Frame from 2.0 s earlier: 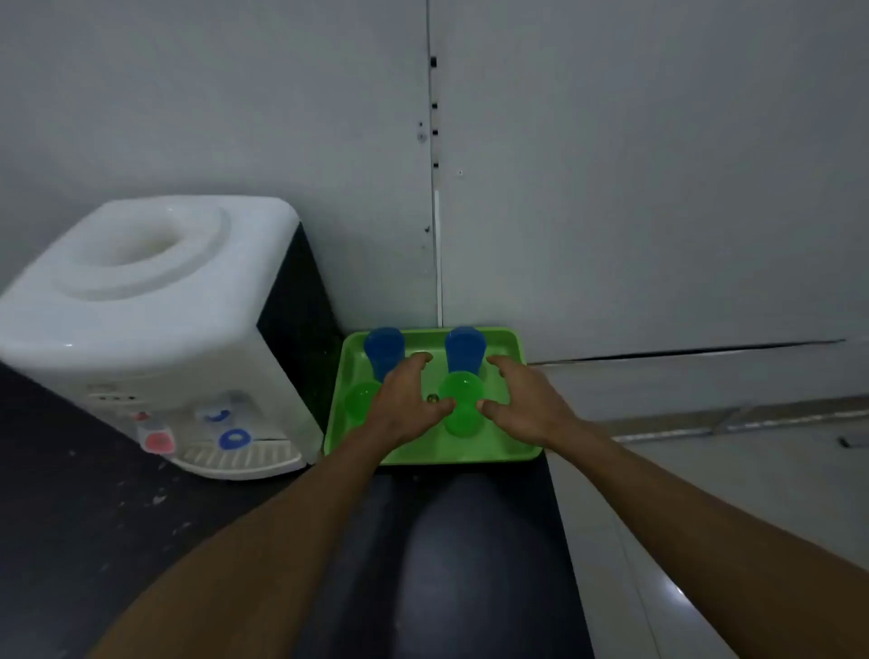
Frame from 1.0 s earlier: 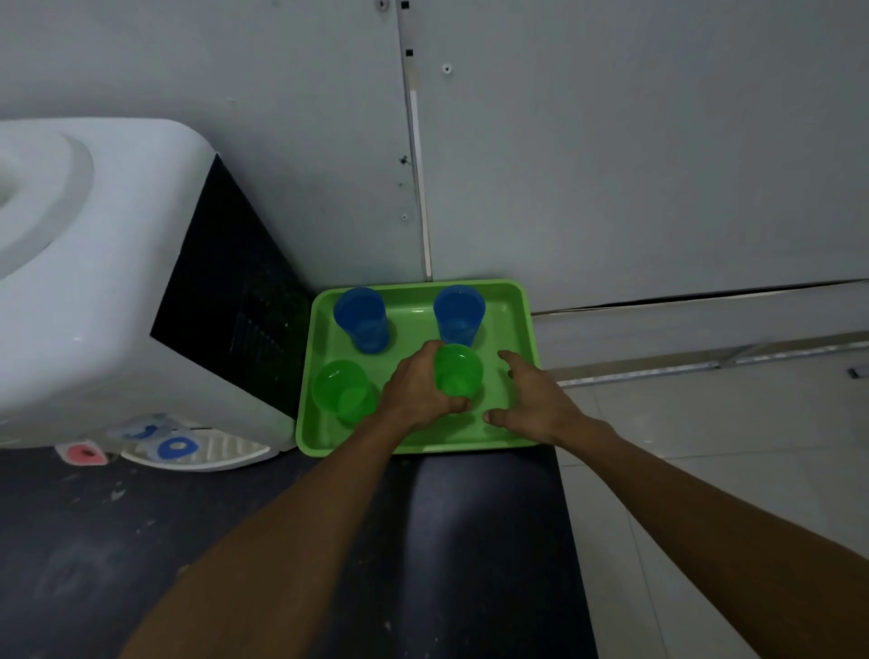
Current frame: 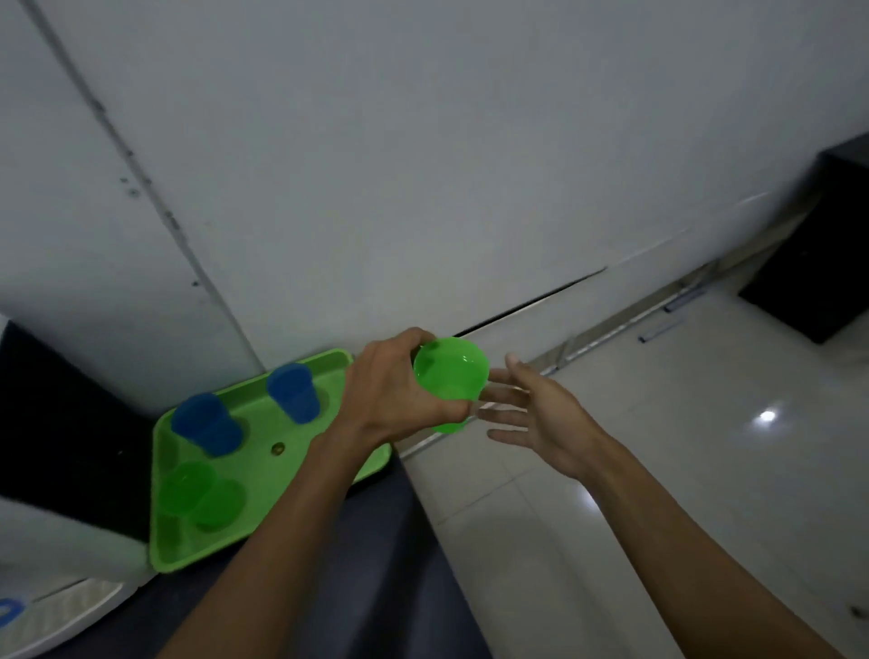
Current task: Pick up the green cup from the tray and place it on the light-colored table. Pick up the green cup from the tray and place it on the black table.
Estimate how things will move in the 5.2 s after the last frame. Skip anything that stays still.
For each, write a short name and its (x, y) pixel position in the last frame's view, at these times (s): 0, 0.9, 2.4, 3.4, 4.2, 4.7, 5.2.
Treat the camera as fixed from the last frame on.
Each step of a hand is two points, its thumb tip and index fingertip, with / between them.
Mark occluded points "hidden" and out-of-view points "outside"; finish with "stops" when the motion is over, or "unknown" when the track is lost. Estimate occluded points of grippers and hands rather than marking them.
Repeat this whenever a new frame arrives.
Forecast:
green plastic cup: (451, 378) outside outside outside outside outside hidden
left hand: (473, 404)/(439, 345) outside outside outside outside unknown
right hand: (506, 359)/(482, 377) outside outside outside outside outside outside

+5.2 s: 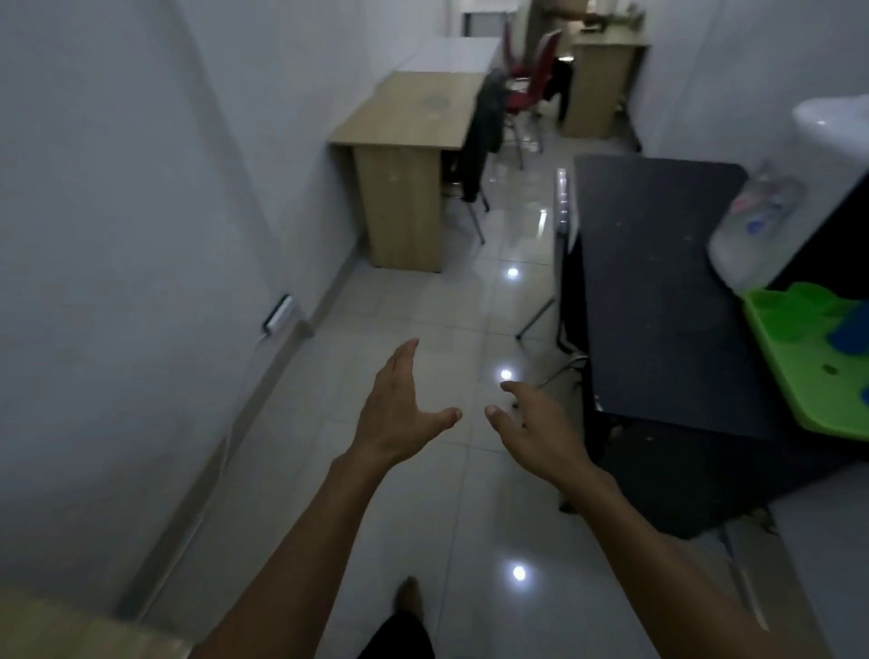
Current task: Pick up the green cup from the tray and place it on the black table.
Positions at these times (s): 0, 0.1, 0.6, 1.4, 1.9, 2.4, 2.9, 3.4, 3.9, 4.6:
green plastic cup: (794, 311) (794, 311) (794, 311) (794, 311) (794, 311) (796, 307) (793, 310) (849, 306) outside outside
left hand: (463, 410)/(412, 337) (498, 386)/(457, 315) (623, 300)/(635, 255) (740, 278)/(745, 246) (761, 288)/(766, 269) (752, 286)/(761, 272) (748, 278)/(758, 264) (836, 247)/(815, 271) outside outside
right hand: (490, 403)/(503, 379) (531, 384)/(545, 364) (672, 320)/(696, 322) (783, 298)/(819, 304) (797, 301)/(843, 308) (779, 285)/(824, 301) (777, 288)/(824, 300) (818, 274)/outside outside outside

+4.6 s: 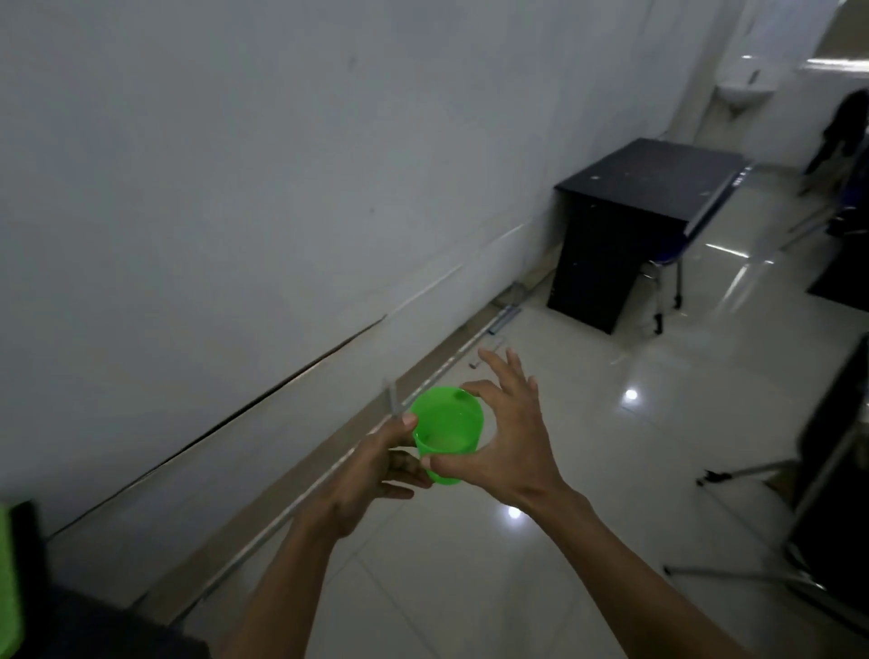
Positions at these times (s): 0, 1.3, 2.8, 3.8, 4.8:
green plastic cup: (447, 427) (748, 243) outside outside (790, 104)
left hand: (414, 421)/(434, 445) (735, 225)/(726, 259) outside outside (781, 107)/(779, 117)
right hand: (423, 462)/(450, 390) (731, 244)/(764, 229) outside outside (794, 107)/(784, 103)

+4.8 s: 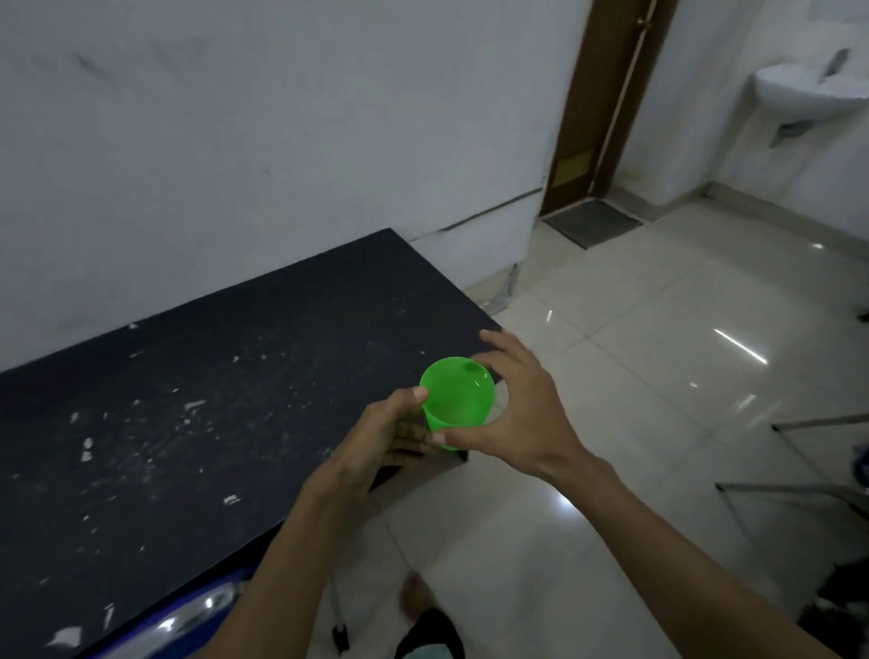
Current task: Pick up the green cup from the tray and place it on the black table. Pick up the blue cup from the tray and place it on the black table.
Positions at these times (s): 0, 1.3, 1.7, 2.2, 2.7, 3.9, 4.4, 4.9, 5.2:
green plastic cup: (456, 395) (313, 362) (310, 361) (309, 359) (302, 351) hidden hidden hidden hidden
left hand: (423, 393)/(447, 414) (288, 361)/(313, 371) (287, 376)/(308, 380) (288, 376)/(304, 382) (268, 370)/(280, 379) unknown
right hand: (438, 435)/(462, 364) (309, 386)/(317, 349) (305, 384)/(314, 348) (303, 383)/(311, 348) (287, 378)/(299, 313) unknown

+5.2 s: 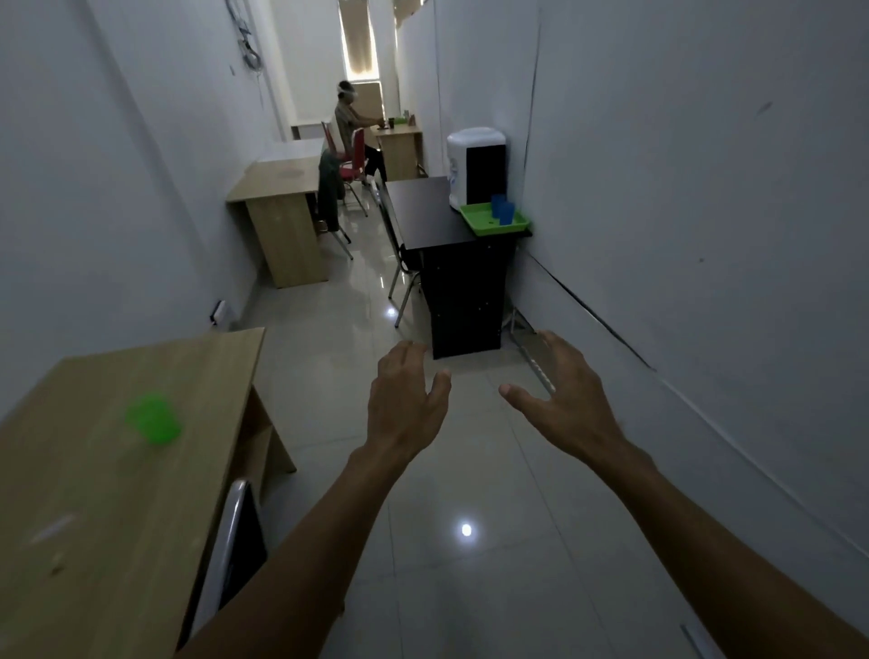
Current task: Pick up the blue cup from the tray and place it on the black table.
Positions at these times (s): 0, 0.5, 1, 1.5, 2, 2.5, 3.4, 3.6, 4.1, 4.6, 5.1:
blue plastic cup: (506, 213) (506, 213) (506, 213) (506, 213) (506, 213) (506, 210) (506, 207) (514, 198) (530, 204) (520, 251) (513, 349)
left hand: (443, 369)/(426, 344) (472, 235)/(461, 224) (473, 190)/(465, 185) (479, 174)/(473, 170) (495, 185)/(489, 181) (505, 209)/(501, 201) (503, 204)/(506, 198) (507, 195)/(515, 189) (514, 196)/(536, 192) (495, 234)/(528, 238) (493, 320)/(524, 332)
right hand: (504, 386)/(544, 328) (507, 240)/(528, 215) (500, 197)/(516, 181) (497, 180)/(510, 170) (504, 186)/(513, 180) (505, 204)/(517, 199) (514, 201)/(524, 202) (523, 187)/(524, 198) (533, 187)/(532, 201) (518, 235)/(523, 252) (506, 321)/(516, 348)

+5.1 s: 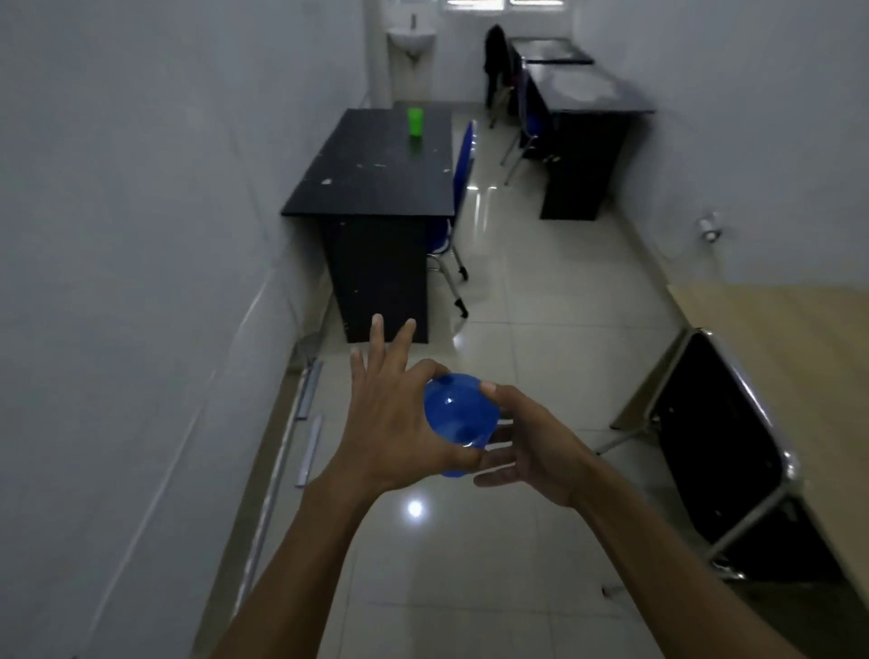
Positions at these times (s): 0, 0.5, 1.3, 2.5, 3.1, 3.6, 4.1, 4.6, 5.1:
blue plastic cup: (460, 416) (532, 237) (540, 123) (552, 65) (536, 49) (530, 42) (530, 42) (543, 42) (559, 56)
left hand: (483, 451)/(457, 372) (548, 251)/(533, 206) (550, 126)/(545, 103) (559, 64)/(554, 51) (542, 45)/(538, 39) (536, 40)/(532, 31) (534, 41)/(532, 33) (544, 38)/(547, 34) (557, 52)/(563, 48)
right hand: (481, 385)/(460, 404) (552, 205)/(534, 226) (554, 102)/(542, 122) (561, 52)/(554, 67) (543, 37)/(536, 54) (536, 30)/(531, 45) (534, 34)/(530, 47) (548, 37)/(544, 47) (568, 49)/(562, 55)

